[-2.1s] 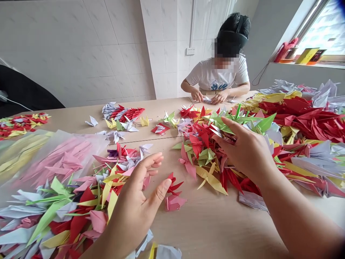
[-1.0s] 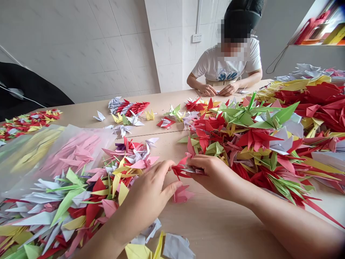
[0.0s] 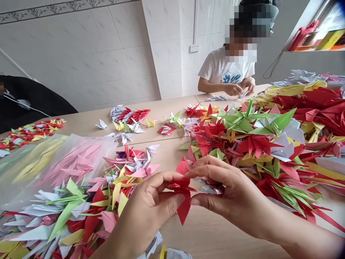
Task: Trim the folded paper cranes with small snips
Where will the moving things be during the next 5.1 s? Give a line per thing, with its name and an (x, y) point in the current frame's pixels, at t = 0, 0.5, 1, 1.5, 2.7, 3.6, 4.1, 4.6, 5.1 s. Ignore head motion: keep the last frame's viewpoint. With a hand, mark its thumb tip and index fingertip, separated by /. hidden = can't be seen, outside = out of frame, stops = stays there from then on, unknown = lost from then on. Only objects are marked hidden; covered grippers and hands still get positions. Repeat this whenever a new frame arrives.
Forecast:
small metal snips with pink handles: (209, 187) (213, 196) (216, 193) (209, 184) (206, 170) (223, 206) (213, 182) (214, 175) (212, 177)
left hand: (188, 191)/(187, 179) (188, 196)/(184, 181) (187, 196)/(188, 189) (187, 193)/(190, 193) (183, 189)/(183, 181) (180, 188)/(175, 177) (186, 197)/(174, 177) (184, 191)/(177, 173) (180, 186)/(177, 196)
right hand: (188, 197)/(184, 184) (191, 204)/(182, 190) (190, 198)/(191, 201) (184, 201)/(194, 201) (188, 176)/(207, 191) (193, 205)/(187, 205) (182, 192)/(192, 184) (186, 189)/(196, 190) (185, 190)/(195, 190)

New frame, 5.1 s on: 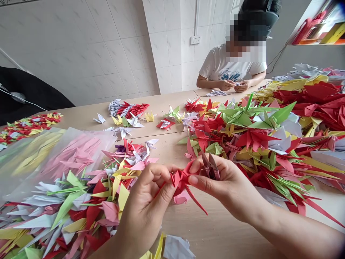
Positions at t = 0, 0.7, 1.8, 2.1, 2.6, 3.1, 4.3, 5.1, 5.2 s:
red paper crane: (183, 178) (184, 179) (182, 187) (182, 186) (179, 186) (184, 187) (193, 178) (187, 182) (187, 183)
small metal snips with pink handles: (210, 168) (211, 169) (213, 173) (214, 168) (214, 170) (209, 186) (216, 180) stops
left hand: (178, 177)/(175, 186) (185, 185)/(188, 183) (189, 189)/(183, 181) (187, 191)/(177, 189) (189, 191)/(189, 185) (194, 194)/(195, 187) (184, 200)/(195, 187) (180, 183)/(184, 187) (178, 185)/(187, 190)
right hand: (183, 180)/(193, 180) (183, 186)/(193, 186) (184, 185)/(183, 188) (188, 185)/(188, 188) (186, 183)/(185, 181) (189, 188)/(183, 181) (204, 169)/(209, 182) (191, 183)/(194, 187) (189, 183)/(188, 182)

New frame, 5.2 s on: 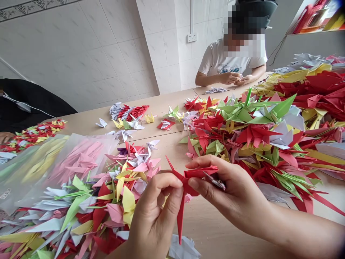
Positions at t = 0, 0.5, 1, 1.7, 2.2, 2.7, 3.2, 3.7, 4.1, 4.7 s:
red paper crane: (187, 183) (187, 190) (189, 191) (188, 193) stops
small metal snips with pink handles: (215, 181) (212, 178) (212, 171) (212, 164) (214, 165) (215, 167) (213, 165) (212, 170) (209, 163) (211, 161)
left hand: (178, 185)/(187, 190) (189, 195)/(183, 193) (192, 198)/(186, 196) (190, 200)/(181, 190) (193, 207)/(187, 185) (188, 202)/(186, 183) (193, 200)/(186, 184) (195, 204)/(186, 191) (198, 208)/(200, 193) (195, 203)/(189, 190)
right hand: (189, 183)/(188, 182) (182, 183)/(188, 194) (187, 186)/(198, 197) (191, 187)/(195, 184) (194, 187)/(203, 187) (191, 185)/(204, 187) (190, 185)/(197, 182) (186, 192)/(193, 175) (190, 186)/(196, 184) (191, 186)/(194, 176)

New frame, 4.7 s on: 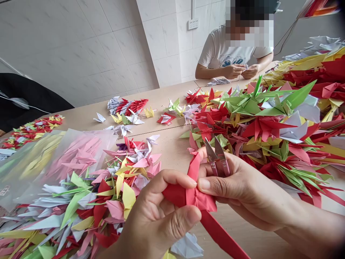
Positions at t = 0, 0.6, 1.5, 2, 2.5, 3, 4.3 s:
red paper crane: (192, 197) (184, 189) (170, 191) (175, 191) (171, 196) (172, 195) (179, 217)
small metal snips with pink handles: (218, 158) (223, 174) (212, 183) (206, 187) (212, 191) (213, 187) (216, 205)
left hand: (200, 205)/(193, 191) (193, 196)/(180, 182) (184, 198)/(173, 181) (188, 197)/(180, 180) (184, 202)/(176, 175) (180, 208)/(173, 178) (187, 235)/(190, 201)
right hand: (196, 187)/(198, 174) (197, 187)/(196, 164) unknown

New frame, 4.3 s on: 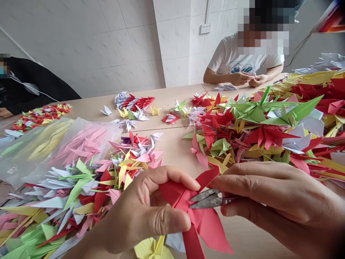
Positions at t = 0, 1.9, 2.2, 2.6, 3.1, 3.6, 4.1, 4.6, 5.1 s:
red paper crane: (186, 203) (185, 189) (185, 189) (183, 184) (186, 192) (189, 196) (191, 211) (182, 189) (179, 193)
small metal snips with pink handles: (219, 198) (223, 186) (227, 195) (224, 191) (224, 188) (222, 192) (221, 195) (221, 197) (221, 200)
left hand: (193, 217)/(195, 191) (195, 198)/(184, 174) (183, 199)/(181, 173) (184, 195)/(180, 167) (180, 190)/(188, 175) (189, 193)/(195, 184) (192, 206)/(201, 199) (179, 188)/(185, 172) (178, 189)/(180, 172)
right hand: (223, 199)/(204, 189) (229, 201)/(214, 182) (228, 205)/(220, 190) (231, 188)/(216, 190) (229, 191)/(223, 190) (230, 196)/(221, 195) (225, 202)/(221, 200) unknown

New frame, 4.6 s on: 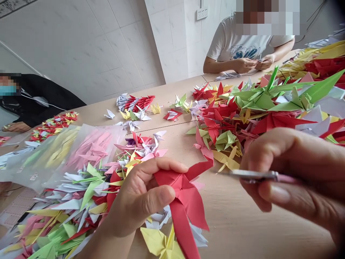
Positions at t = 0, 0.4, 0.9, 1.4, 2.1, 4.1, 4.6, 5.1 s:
red paper crane: (181, 190) (178, 195) (181, 195) (184, 194) (188, 195) (189, 195) (185, 191) (187, 196)
small metal snips with pink handles: (224, 196) (224, 199) (218, 194) (218, 193) hidden hidden (219, 190) (218, 193)
left hand: (177, 190)/(185, 172) (175, 192)/(180, 173) (179, 202)/(180, 174) (181, 204)/(184, 175) (191, 204)/(194, 179) (189, 204)/(193, 181) (186, 198)/(186, 174) (189, 207)/(191, 180)

